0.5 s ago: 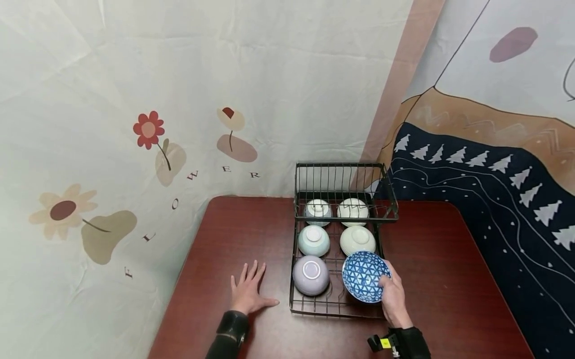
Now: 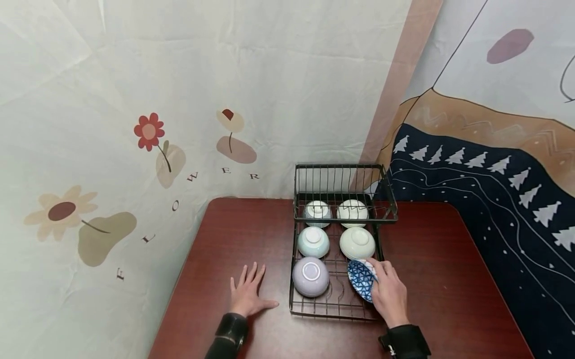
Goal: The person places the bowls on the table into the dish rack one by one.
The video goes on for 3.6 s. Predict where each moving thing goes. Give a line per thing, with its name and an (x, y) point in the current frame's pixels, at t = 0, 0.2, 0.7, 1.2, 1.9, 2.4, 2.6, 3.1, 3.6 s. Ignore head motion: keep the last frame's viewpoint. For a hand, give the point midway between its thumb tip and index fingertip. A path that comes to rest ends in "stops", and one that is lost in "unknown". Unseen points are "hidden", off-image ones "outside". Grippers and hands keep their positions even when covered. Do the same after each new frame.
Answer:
right hand: (376, 270) (373, 272) (366, 274) (361, 282) (355, 290) (352, 293) stops

